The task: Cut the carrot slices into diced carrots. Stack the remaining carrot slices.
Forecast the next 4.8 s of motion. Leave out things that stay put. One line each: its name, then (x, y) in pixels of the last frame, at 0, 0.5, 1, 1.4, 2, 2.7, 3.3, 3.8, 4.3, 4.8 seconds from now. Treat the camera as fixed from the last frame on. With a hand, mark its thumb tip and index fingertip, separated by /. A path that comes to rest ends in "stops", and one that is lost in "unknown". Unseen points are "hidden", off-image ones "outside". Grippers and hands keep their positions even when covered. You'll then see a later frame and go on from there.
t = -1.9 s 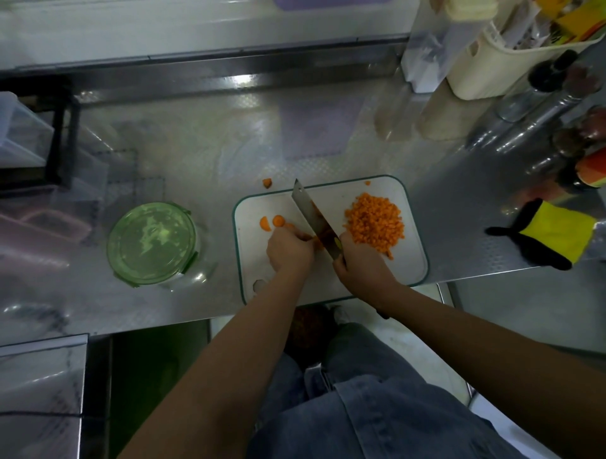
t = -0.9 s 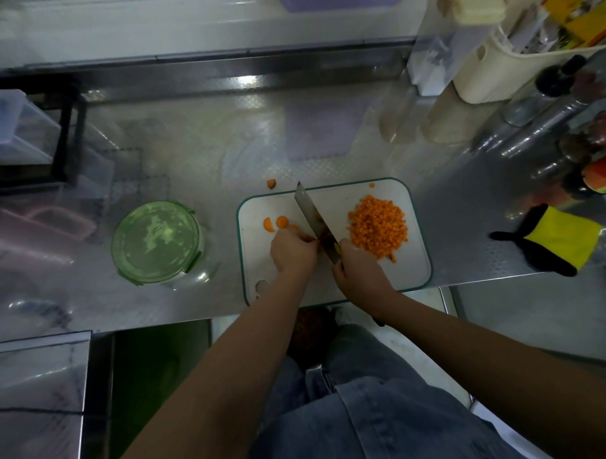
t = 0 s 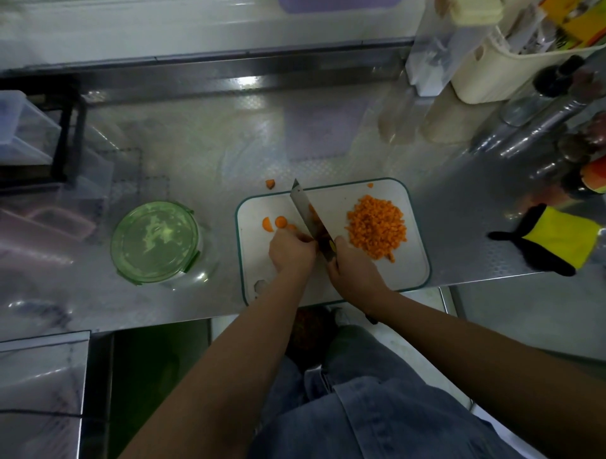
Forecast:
black-handled kitchen cleaver: (317, 228) (327, 226) (313, 236) (299, 237) (283, 239) (317, 214) (356, 210) (347, 213) (347, 212) (342, 213)
left hand: (315, 238)/(312, 242) (316, 238)/(312, 241) (312, 222)/(311, 243) (293, 226)/(290, 242) (274, 230)/(274, 244) (311, 206)/(311, 220) (336, 241)/(337, 236) (312, 221)/(312, 222) (312, 257)/(316, 232) (319, 244)/(319, 241)
right hand: (332, 257)/(334, 250) (340, 251)/(344, 248) (325, 269)/(327, 250) (319, 234)/(318, 221) (315, 235)/(314, 232) (327, 250)/(327, 228) (364, 232)/(364, 233) (357, 235)/(359, 238) (359, 238)/(361, 238) (353, 238)/(358, 236)

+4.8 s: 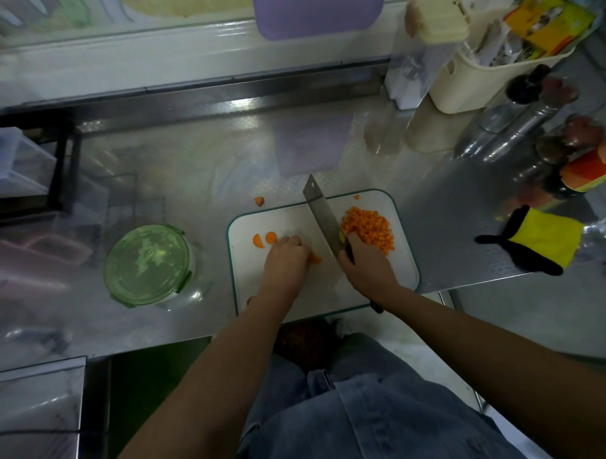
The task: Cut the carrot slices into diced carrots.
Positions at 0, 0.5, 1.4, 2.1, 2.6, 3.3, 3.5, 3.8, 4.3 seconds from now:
black-handled kitchen cleaver: (329, 226) (330, 228) (321, 236) (317, 231) (314, 234) (316, 239) (314, 239) (316, 234) (311, 241)
right hand: (341, 249)/(346, 247) (341, 254)/(344, 248) (334, 264)/(338, 260) (330, 259)/(332, 251) (328, 264)/(329, 254) (330, 267)/(333, 265) (328, 268)/(331, 265) (328, 263)/(331, 255) (326, 269)/(329, 269)

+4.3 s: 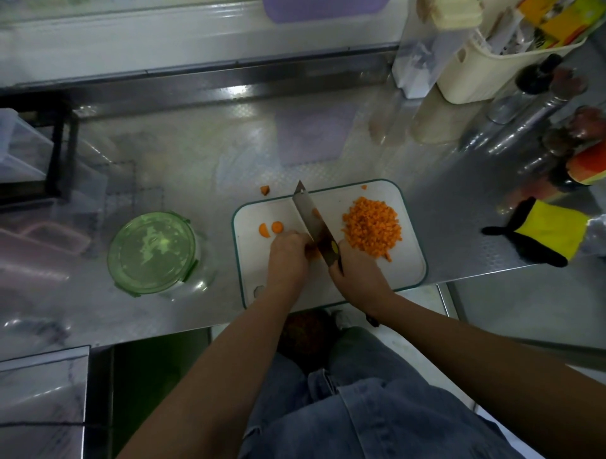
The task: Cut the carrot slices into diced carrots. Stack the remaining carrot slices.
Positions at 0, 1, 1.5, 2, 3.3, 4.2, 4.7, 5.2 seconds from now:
black-handled kitchen cleaver: (319, 231) (313, 232) (316, 223) (312, 230) (316, 229) (359, 223) (337, 219) (334, 215)
left hand: (305, 247)/(312, 246) (299, 255)/(300, 258) (301, 253)/(303, 254) (304, 248)/(306, 253) (301, 245)/(298, 249) (282, 254)/(278, 250) (276, 238)/(268, 232) (293, 241)/(290, 243)
right hand: (334, 259)/(337, 259) (328, 260)/(332, 257) (330, 252)/(335, 247) (328, 260)/(330, 254) (329, 259)/(333, 255) (361, 243)/(368, 248) (344, 241)/(350, 244) (344, 242)/(349, 242)

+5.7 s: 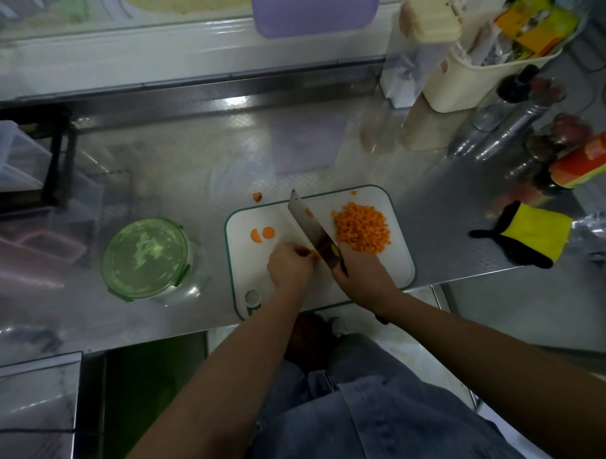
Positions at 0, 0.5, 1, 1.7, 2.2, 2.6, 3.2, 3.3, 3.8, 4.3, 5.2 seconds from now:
black-handled kitchen cleaver: (320, 237) (314, 236) (317, 238) (315, 235) (311, 236) (310, 237) (327, 217) (337, 213) (352, 217) (331, 224) (343, 218)
round carrot slice, cut into pieces: (313, 255) (313, 256) (314, 257) (314, 256) (313, 258) (313, 257) (318, 254) (319, 254) (327, 255) (308, 257) (325, 249)
left hand: (315, 249)/(310, 251) (318, 247)/(312, 251) (315, 249)/(311, 251) (312, 250)/(311, 251) (315, 250)/(310, 251) (314, 251)/(310, 252) (308, 248)/(304, 252) (305, 248)/(302, 249) (313, 256)/(316, 248) (307, 248)/(298, 248) (315, 238)/(321, 232)
right hand: (336, 263)/(340, 260) (332, 262)/(336, 258) (333, 262)/(336, 256) (333, 262)/(336, 259) (329, 262)/(334, 260) (329, 267)/(327, 250) (339, 243)/(339, 242) (345, 242)/(344, 239) (360, 245)/(361, 246) (339, 252)/(342, 252) (352, 245)/(355, 247)

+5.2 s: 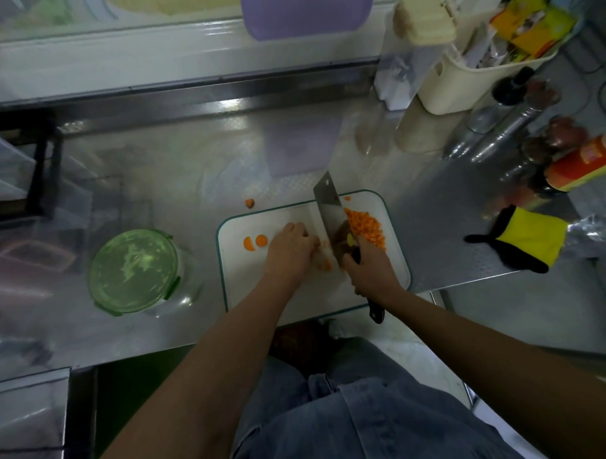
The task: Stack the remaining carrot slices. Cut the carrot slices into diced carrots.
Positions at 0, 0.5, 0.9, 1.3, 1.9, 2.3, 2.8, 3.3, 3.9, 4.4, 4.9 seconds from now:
black-handled kitchen cleaver: (337, 226) (314, 229) (309, 238) (300, 244) (296, 239) (295, 245) (295, 242) (293, 245) (288, 241) (293, 243) (294, 246)
round carrot slice, cut into pieces: (319, 257) (292, 259) (291, 262) (291, 264) stops
left hand: (309, 246)/(314, 239) (288, 244)/(282, 245) (296, 263)/(288, 256) (293, 264)/(293, 261) (292, 260)/(292, 260) (290, 263)/(291, 269) (293, 261)/(290, 263) (286, 262)/(287, 263) (290, 263)/(288, 263) (286, 263)/(286, 260) (281, 266)/(278, 260)
right hand: (346, 253)/(350, 255) (327, 255)/(330, 253) (320, 264)/(324, 264) (314, 272)/(318, 271) (309, 268)/(310, 261) (308, 273)/(310, 271) (307, 272)/(308, 267) (305, 274)/(307, 269) (302, 270)/(302, 266) (307, 273)/(309, 271) (304, 277)/(305, 273)

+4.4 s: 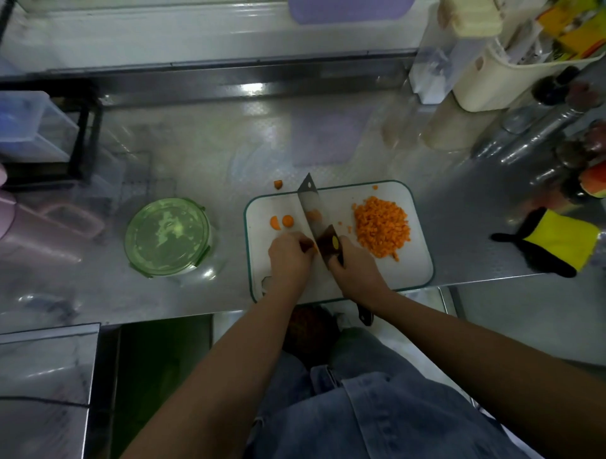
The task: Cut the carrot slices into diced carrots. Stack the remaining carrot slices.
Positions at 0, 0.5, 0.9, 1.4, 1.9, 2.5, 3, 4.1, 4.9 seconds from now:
black-handled kitchen cleaver: (321, 224) (321, 227) (317, 227) (316, 226) (332, 225) (329, 223) (346, 218) (348, 219) (320, 242)
round carrot slice, cut into pieces: (312, 248) (313, 248) (310, 250) (309, 248) (317, 248) (323, 243) hidden hidden hidden
left hand: (311, 244)/(311, 242) (306, 246)/(303, 241) (309, 243)/(310, 243) (309, 243)/(308, 242) (309, 243)/(307, 243) (307, 247)/(311, 238) (324, 248)/(322, 243) (309, 230)/(314, 241) (279, 254)/(281, 248)
right hand: (332, 255)/(334, 253) (329, 258)/(330, 254) (327, 258)/(325, 251) (325, 256)/(325, 242) (336, 254)/(338, 251) (337, 254)/(338, 248) (353, 245)/(357, 241) (352, 241)/(357, 249) (323, 269)/(323, 275)

